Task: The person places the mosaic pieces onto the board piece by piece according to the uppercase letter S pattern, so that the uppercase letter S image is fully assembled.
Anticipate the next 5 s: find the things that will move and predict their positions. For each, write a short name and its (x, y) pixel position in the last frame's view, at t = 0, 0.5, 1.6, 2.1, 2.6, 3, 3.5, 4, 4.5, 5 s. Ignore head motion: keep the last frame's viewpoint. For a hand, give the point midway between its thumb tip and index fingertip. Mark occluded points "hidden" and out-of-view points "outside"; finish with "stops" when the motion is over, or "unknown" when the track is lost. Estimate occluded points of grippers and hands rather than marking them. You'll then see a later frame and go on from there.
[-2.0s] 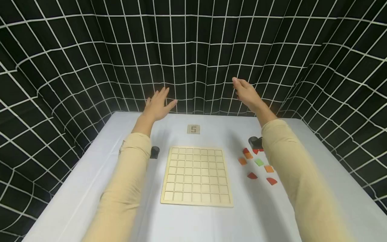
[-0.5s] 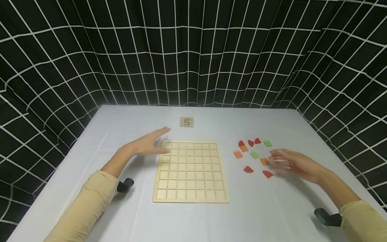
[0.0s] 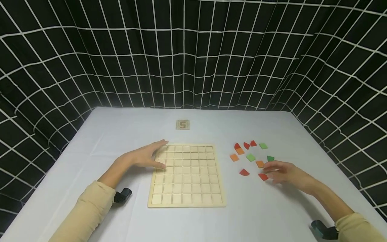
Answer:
red quarter-circle tile: (263, 177) (264, 177) (247, 161) (227, 148) (208, 148) (198, 151) (193, 153) stops
right hand: (270, 171) (264, 176) (245, 156) (228, 149) (210, 149) (201, 151) (196, 153) (196, 154) (196, 155) (197, 150)

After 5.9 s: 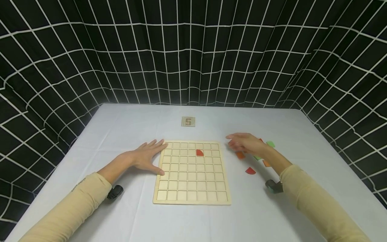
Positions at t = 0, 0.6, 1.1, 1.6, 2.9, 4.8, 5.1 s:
orange square tile: (241, 155) (241, 155) (241, 155) (242, 157) (229, 148) (192, 151) (191, 152)
right hand: (232, 138) (237, 145) (243, 154) (245, 156) (231, 147) (193, 149) (193, 150)

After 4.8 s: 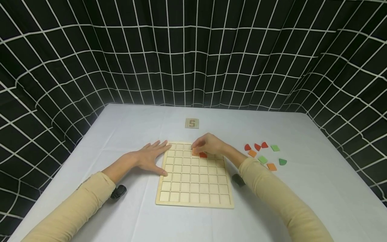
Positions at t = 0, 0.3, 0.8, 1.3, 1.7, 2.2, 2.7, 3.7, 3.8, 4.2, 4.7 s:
red quarter-circle tile: (255, 174) (255, 174) (255, 174) (255, 174) (255, 174) (255, 174) (255, 174) (255, 174) (254, 174) (256, 172) (253, 163)
right hand: (196, 150) (197, 151) (198, 144) (215, 134) (231, 132) (245, 140) (252, 151) (256, 170) (256, 171) (256, 173) (253, 165)

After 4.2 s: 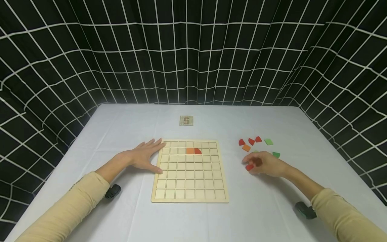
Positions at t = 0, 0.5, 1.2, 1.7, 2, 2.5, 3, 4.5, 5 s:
red quarter-circle tile: (249, 167) (246, 158) (227, 150) (212, 143) (203, 142) (192, 141) (182, 145) (181, 152) (182, 151)
right hand: (250, 168) (247, 160) (229, 151) (213, 144) (204, 144) (195, 143) (186, 147) (184, 149) (182, 145)

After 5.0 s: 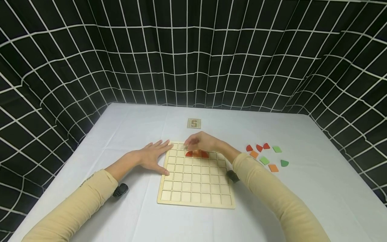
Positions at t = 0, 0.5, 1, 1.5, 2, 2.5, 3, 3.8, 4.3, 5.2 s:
light green square tile: hidden hidden hidden (265, 161) (265, 161) (265, 161) (265, 161) (264, 159) (263, 152) (238, 155)
right hand: (190, 148) (203, 137) (224, 132) (241, 133) (257, 138) (267, 145) (268, 154) (266, 158) (266, 153) (241, 154)

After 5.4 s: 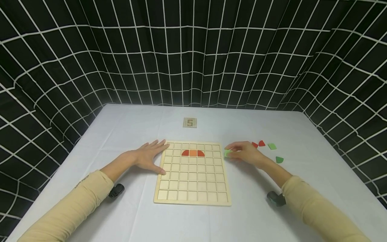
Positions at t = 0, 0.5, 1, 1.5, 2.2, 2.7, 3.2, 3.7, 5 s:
light green square tile: (227, 153) (211, 155) (202, 157) (193, 159) (187, 159) stops
right hand: (230, 153) (214, 156) (204, 157) (196, 159) (190, 160) (189, 159) (190, 156) (204, 143) (258, 126)

